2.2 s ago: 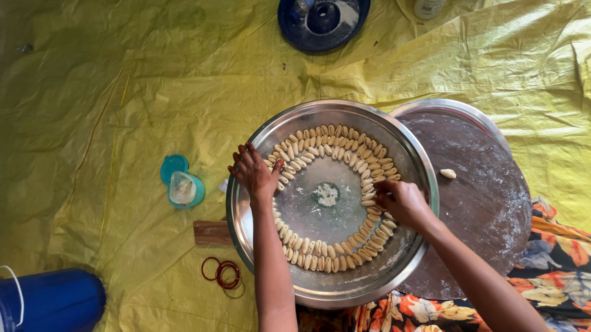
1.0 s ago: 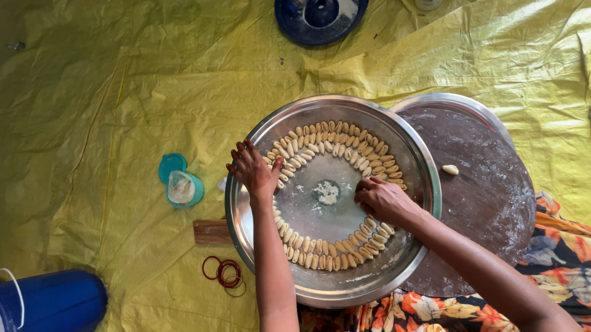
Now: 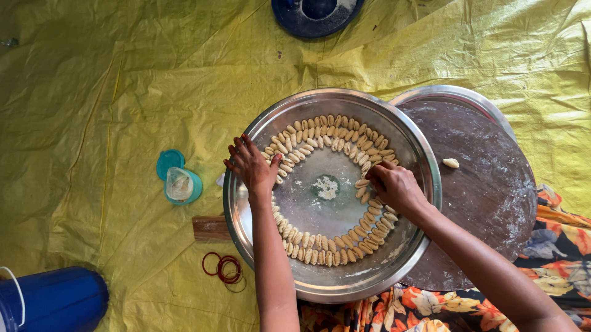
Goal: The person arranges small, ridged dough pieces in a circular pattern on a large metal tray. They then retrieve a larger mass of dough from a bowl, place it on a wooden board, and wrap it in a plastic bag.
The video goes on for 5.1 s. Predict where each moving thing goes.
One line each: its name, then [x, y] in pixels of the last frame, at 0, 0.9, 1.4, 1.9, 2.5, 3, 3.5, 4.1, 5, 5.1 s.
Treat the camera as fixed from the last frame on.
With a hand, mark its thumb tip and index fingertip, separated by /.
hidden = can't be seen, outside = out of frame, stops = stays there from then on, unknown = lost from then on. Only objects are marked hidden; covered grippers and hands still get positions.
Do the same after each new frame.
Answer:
large steel tray of dough pieces: [332, 196] [332, 194] [333, 195] [332, 194] [336, 192] [335, 192] [333, 189] [332, 181] [273, 129] [269, 125]
small ridged dough piece: [451, 163] [451, 163] [451, 163] [446, 139] [353, 184] [356, 202] [358, 203] [358, 203] hidden hidden
left hand: [280, 155]/[241, 135] [279, 155]/[241, 134] [280, 156]/[242, 135] [280, 155]/[242, 136] [282, 154]/[243, 135] [281, 154]/[243, 134] [254, 167]/[218, 164] [279, 249]/[278, 242] [270, 187]/[266, 184] [265, 182]/[262, 181]
right hand: [373, 179]/[369, 176] [357, 199]/[357, 193] [447, 146]/[449, 138] [444, 146]/[445, 141] [357, 184]/[355, 176] [356, 203]/[364, 193] [437, 182]/[449, 159] [425, 159]/[425, 148] [411, 164]/[418, 147] [412, 165]/[418, 149]

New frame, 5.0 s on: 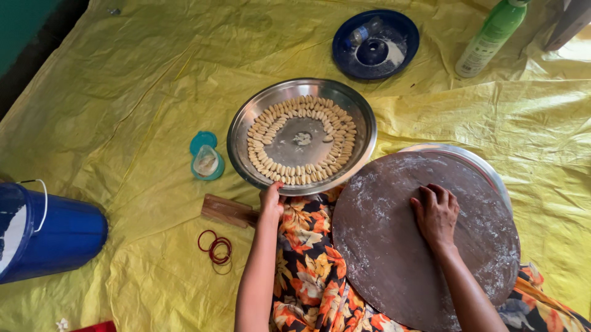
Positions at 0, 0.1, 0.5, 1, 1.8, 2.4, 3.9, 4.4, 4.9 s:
large steel tray of dough pieces: [302, 136] [300, 132] [294, 126] [285, 125] stops
round wooden board: [425, 242] [425, 242] [425, 242] [414, 238] [403, 250] [400, 251] [404, 241] stops
steel mixing bowl: [457, 154] [457, 154] [457, 154] [457, 154] [471, 175] [484, 206] [551, 219] [554, 217] [577, 221]
left hand: [281, 181]/[279, 178] [279, 175]/[277, 175] [294, 168]/[260, 169] [384, 173]/[374, 153] [468, 179]/[442, 166] [457, 175]/[433, 159] [500, 235]/[514, 202] [500, 251]/[508, 224] [523, 257]/[533, 202]
right hand: [413, 199]/[423, 187] [413, 200]/[423, 188] [412, 200]/[421, 189] [502, 221]/[508, 218] [499, 216]/[483, 212] [517, 221]/[520, 228] [525, 261]/[564, 271] [569, 266]/[567, 272] outside

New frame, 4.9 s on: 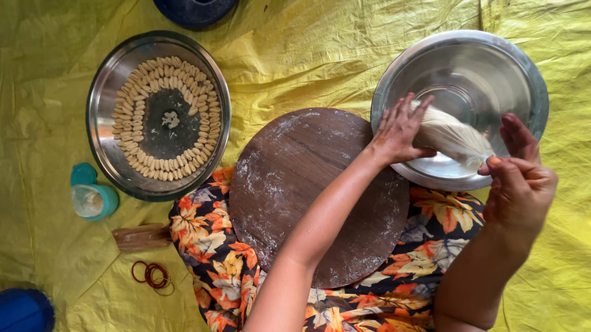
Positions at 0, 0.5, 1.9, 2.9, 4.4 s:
steel mixing bowl: [459, 110] [459, 110] [473, 119] [474, 119] [454, 151]
large dough mass in clear plastic bag: [448, 134] [474, 115] [464, 130] [438, 133] [439, 133]
left hand: [435, 160]/[431, 95] [470, 149]/[460, 109] [411, 157]/[394, 141] [408, 153]/[411, 172] [435, 148]/[436, 146]
right hand: [494, 164]/[493, 162] [468, 136]/[464, 137] [530, 126]/[515, 135] [470, 131]/[476, 131] [434, 178]/[458, 157]

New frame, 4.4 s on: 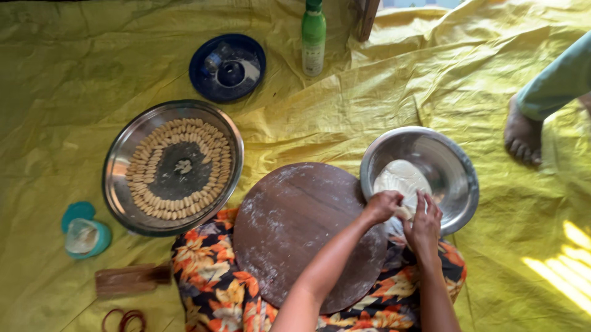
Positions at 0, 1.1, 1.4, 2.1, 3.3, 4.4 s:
round wooden board: [309, 237] [318, 238] [325, 234] [333, 227] [325, 157] [299, 165]
large dough mass in clear plastic bag: [402, 185] [305, 215] [310, 201] [319, 163] [363, 208] [307, 154]
left hand: [400, 197]/[401, 197] [256, 191]/[249, 191] [260, 202]/[249, 206] [269, 184]/[265, 189] [280, 110]/[271, 109] [277, 180]/[271, 169]
right hand: [403, 213]/[418, 195] [332, 230]/[323, 228] [360, 224]/[361, 218] [308, 202]/[321, 166] [336, 209]/[330, 198] [381, 134]/[371, 146]

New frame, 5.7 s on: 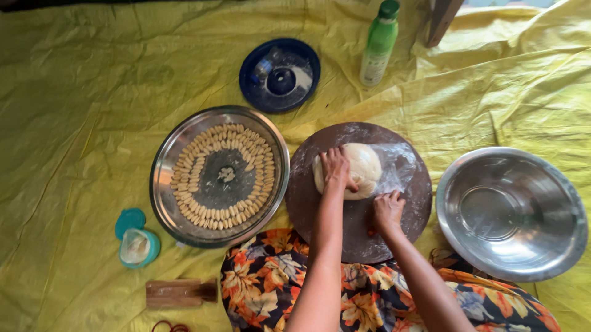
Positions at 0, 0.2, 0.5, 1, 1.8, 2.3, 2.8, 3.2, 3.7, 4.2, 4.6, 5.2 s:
large dough mass in clear plastic bag: [351, 171] [350, 179] [344, 195] [348, 206] [349, 204] [349, 204] [361, 218] [368, 224] [361, 206] [360, 200] stops
left hand: [356, 190]/[337, 144] [361, 193]/[331, 163] [357, 194]/[332, 193] [347, 204]/[312, 202] [335, 220]/[318, 208] [341, 216]/[320, 205] [359, 231]/[353, 206] [364, 230]/[358, 212] [348, 199]/[345, 191] [349, 206]/[327, 188] [376, 227]/[331, 179] [369, 218]/[343, 187]
right hand: [380, 215]/[387, 200] [380, 209]/[392, 186] [374, 221]/[389, 186] [342, 204]/[372, 197] [336, 208]/[371, 187] [349, 205]/[363, 193] [361, 231]/[380, 205] [369, 243]/[372, 218] [360, 212]/[367, 199] [354, 211]/[364, 197] [356, 224]/[362, 208] [361, 229]/[371, 207]

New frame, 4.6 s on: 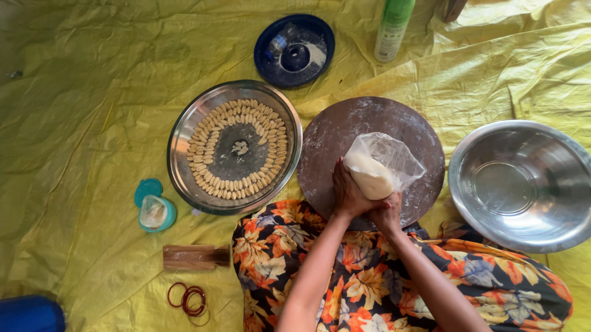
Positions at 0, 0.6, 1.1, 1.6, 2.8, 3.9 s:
large dough mass in clear plastic bag: [371, 176] [375, 179] [362, 204] [358, 195] [362, 189] [356, 194]
left hand: [386, 204]/[341, 157] [379, 197]/[354, 166] [357, 200]/[356, 192] [347, 183]/[350, 185] [359, 190]/[345, 166] [357, 197]/[344, 179]
right hand: [366, 202]/[372, 186] [372, 207]/[382, 186] [361, 224]/[363, 179] [359, 200]/[363, 188] [365, 197]/[365, 187] [377, 188]/[381, 183]

